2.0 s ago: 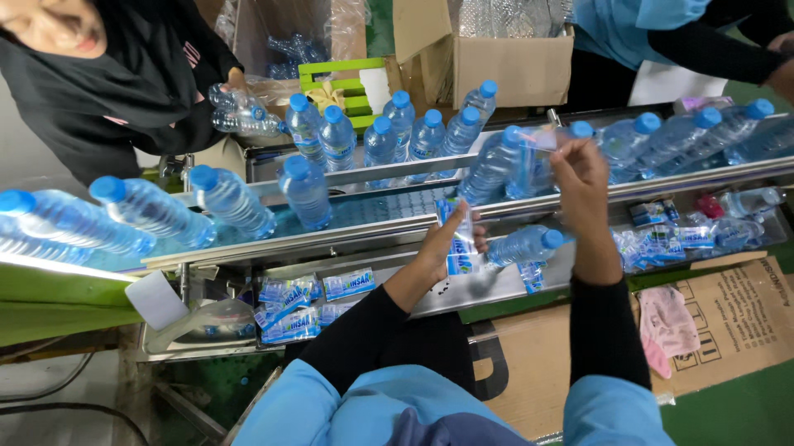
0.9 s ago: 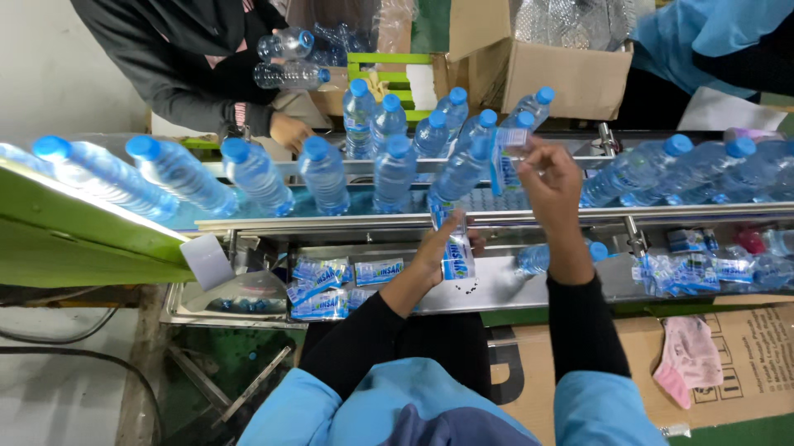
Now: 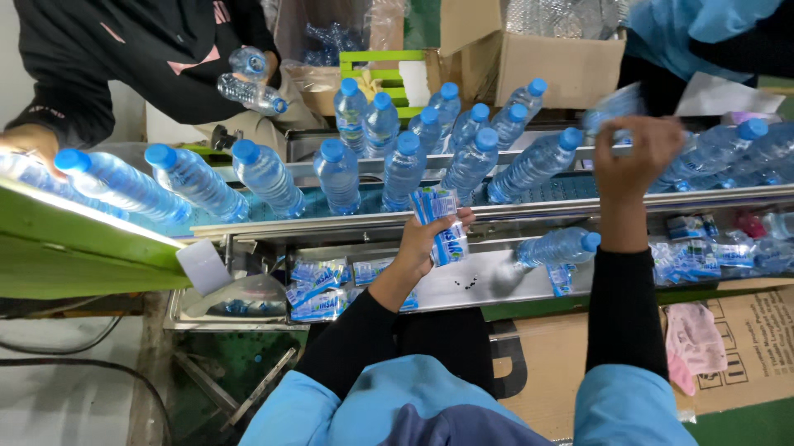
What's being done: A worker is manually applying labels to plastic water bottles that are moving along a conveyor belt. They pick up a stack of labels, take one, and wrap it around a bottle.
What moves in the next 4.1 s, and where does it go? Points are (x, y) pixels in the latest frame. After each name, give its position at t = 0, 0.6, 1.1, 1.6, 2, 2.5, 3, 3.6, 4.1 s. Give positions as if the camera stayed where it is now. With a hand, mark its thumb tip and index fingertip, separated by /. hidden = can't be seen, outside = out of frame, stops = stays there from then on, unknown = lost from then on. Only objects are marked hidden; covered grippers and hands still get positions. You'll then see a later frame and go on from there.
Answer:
stack of blue labels: (440, 227) (458, 231) (491, 229) (508, 230) (502, 224) (510, 227) (502, 231) (499, 221) (495, 225)
single label sleeve: (613, 111) (607, 137) hidden hidden hidden hidden hidden hidden hidden
single label sleeve: hidden hidden hidden hidden hidden (547, 173) (561, 143) hidden hidden
left hand: (458, 224)/(461, 210) (474, 214)/(471, 216) (509, 208)/(505, 218) (530, 221)/(538, 211) (528, 213)/(521, 211) (514, 191)/(531, 220) (504, 194)/(527, 215) (528, 208)/(493, 222) (514, 211)/(518, 210)
right hand: (609, 124)/(611, 134) (609, 144)/(629, 131) (575, 201)/(613, 181) (571, 142)/(580, 136) (570, 176)/(645, 129) (584, 161)/(568, 169) (549, 145)/(568, 136) (525, 224)/(537, 208) (542, 150)/(546, 146)

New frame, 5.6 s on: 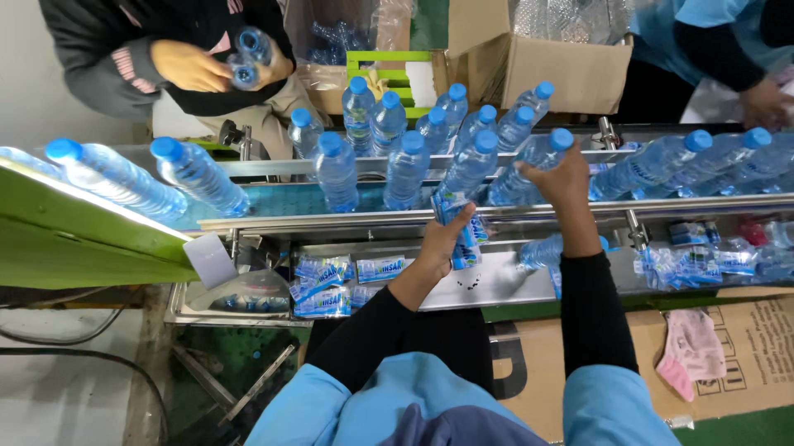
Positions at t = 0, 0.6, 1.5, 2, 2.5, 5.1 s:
stack of blue labels: (459, 229) (467, 233) (470, 237) (479, 228) (509, 232) (482, 240)
blue-capped water bottle: (531, 168) (541, 387) (517, 376) stops
single label sleeve: hidden hidden (591, 154) (597, 139) hidden hidden
left hand: (484, 210)/(474, 225) (497, 217)/(486, 227) (482, 213)/(492, 221) (499, 233)/(503, 220) (530, 229)/(530, 225) (496, 222)/(502, 227)
right hand: (516, 170)/(571, 129) (512, 362)/(543, 337) (593, 161)/(602, 163) (599, 148)/(613, 134) (658, 139)/(725, 119) (706, 218)/(718, 206)

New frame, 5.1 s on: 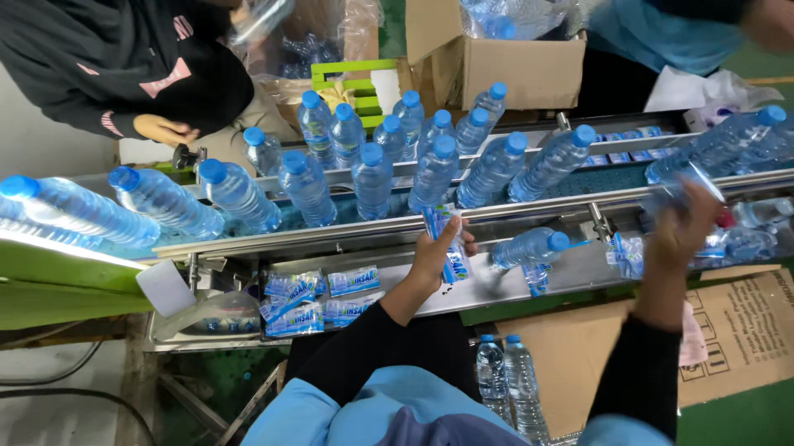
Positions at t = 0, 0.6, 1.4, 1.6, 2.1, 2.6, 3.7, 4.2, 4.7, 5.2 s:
stack of blue labels: (448, 244) (458, 242) (515, 223) (517, 222) (515, 231) (513, 235) (530, 227) (524, 233) (499, 230) (500, 233)
single label sleeve: (682, 192) (573, 127) hidden hidden hidden hidden hidden hidden hidden hidden
single label sleeve: hidden hidden hidden hidden hidden hidden (545, 205) (673, 136) hidden hidden
left hand: (458, 225)/(467, 230) (469, 223)/(479, 230) (553, 209)/(522, 211) (548, 203)/(534, 208) (532, 209)/(539, 217) (529, 218)/(537, 223) (543, 203)/(536, 212) (538, 210)/(551, 220) (522, 225)/(520, 223) (518, 206)/(520, 225)
right hand: (661, 206)/(671, 194) (544, 145)/(565, 114) (579, 180)/(655, 158) (545, 216)/(554, 216) (617, 136)/(636, 142) (612, 132)/(621, 118) (545, 227)/(567, 205) (666, 149)/(672, 146) (641, 142)/(745, 115) (554, 197)/(559, 194)

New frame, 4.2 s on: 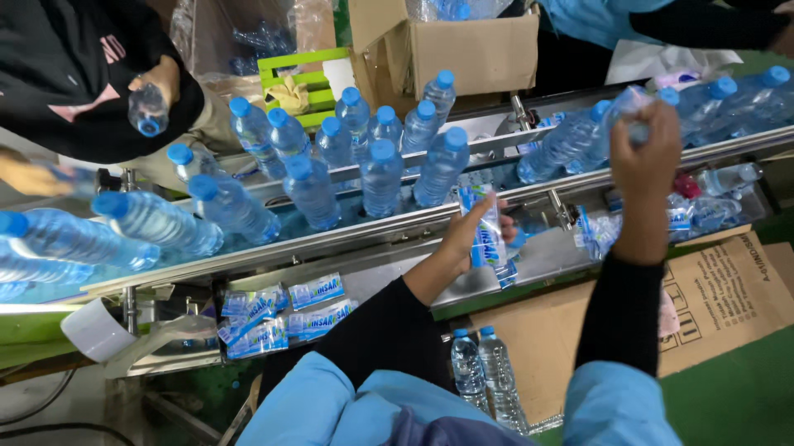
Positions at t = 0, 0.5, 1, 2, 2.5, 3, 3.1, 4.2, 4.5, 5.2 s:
stack of blue labels: (484, 227) (458, 226) (460, 229) (456, 223) (445, 230) (439, 229) (440, 228) (433, 235) (440, 234) (446, 235)
single label sleeve: hidden hidden hidden hidden hidden hidden hidden (524, 155) (488, 122) hidden
left hand: (495, 203)/(511, 210) (480, 220)/(479, 216) (474, 201)/(480, 218) (476, 202)/(466, 209) (462, 216)/(470, 209) (458, 230)/(465, 213) (459, 231)/(465, 213) (435, 201)/(457, 221) (442, 206)/(464, 223) (460, 224)/(470, 224)
right hand: (621, 128)/(626, 125) (598, 120)/(698, 87) (511, 187)/(517, 184) (477, 217)/(493, 200) (494, 131)/(497, 122) (554, 123)/(579, 108) (537, 127)/(581, 92) (541, 157)/(544, 167) (496, 141)/(498, 140) (546, 126)/(563, 107)

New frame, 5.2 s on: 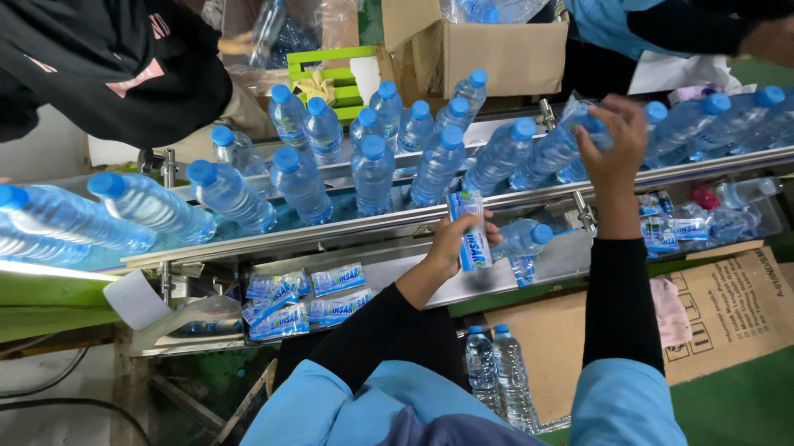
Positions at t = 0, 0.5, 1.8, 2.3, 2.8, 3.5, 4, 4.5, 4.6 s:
single label sleeve: hidden hidden hidden (504, 207) (574, 119) hidden hidden hidden hidden
single label sleeve: hidden hidden hidden hidden hidden (506, 200) (556, 128) hidden hidden
left hand: (484, 219)/(494, 220) (505, 207)/(486, 214) (498, 222)/(502, 211) (498, 197)/(491, 217) (491, 225)/(498, 207) (493, 196)/(499, 219) (483, 201)/(497, 214) (505, 213)/(499, 212) (509, 203)/(495, 206)
right hand: (575, 128)/(595, 108) (507, 215)/(527, 193) (572, 153)/(672, 108) (527, 197)/(531, 199) (570, 117)/(580, 103) (524, 196)/(528, 195) (546, 127)/(569, 103) (560, 159)/(626, 129) (524, 201)/(542, 174)

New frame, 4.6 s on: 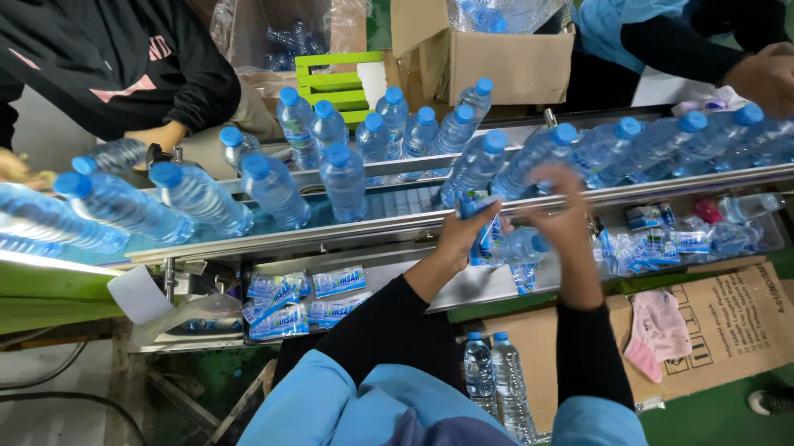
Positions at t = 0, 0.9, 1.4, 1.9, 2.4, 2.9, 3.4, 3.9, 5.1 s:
stack of blue labels: (480, 227) (465, 224) (440, 240) (405, 241) (423, 240) (422, 241) (420, 241) (408, 232) (420, 240)
single label sleeve: hidden hidden (495, 189) (482, 152) hidden hidden hidden hidden hidden
left hand: (515, 210)/(500, 213) (486, 217)/(490, 207) (445, 212)/(461, 228) (412, 215)/(429, 223) (438, 235)/(441, 227) (428, 220)/(441, 231) (435, 238)/(441, 230) (432, 222)/(426, 221) (437, 230)/(424, 233)
right hand: (529, 208)/(548, 183) (539, 161)/(632, 117) (501, 187)/(510, 195) (468, 141)/(476, 137) (498, 167)/(582, 131) (498, 183)/(502, 195) (457, 171)/(523, 126) (454, 216)/(457, 215) (487, 162)/(531, 114)

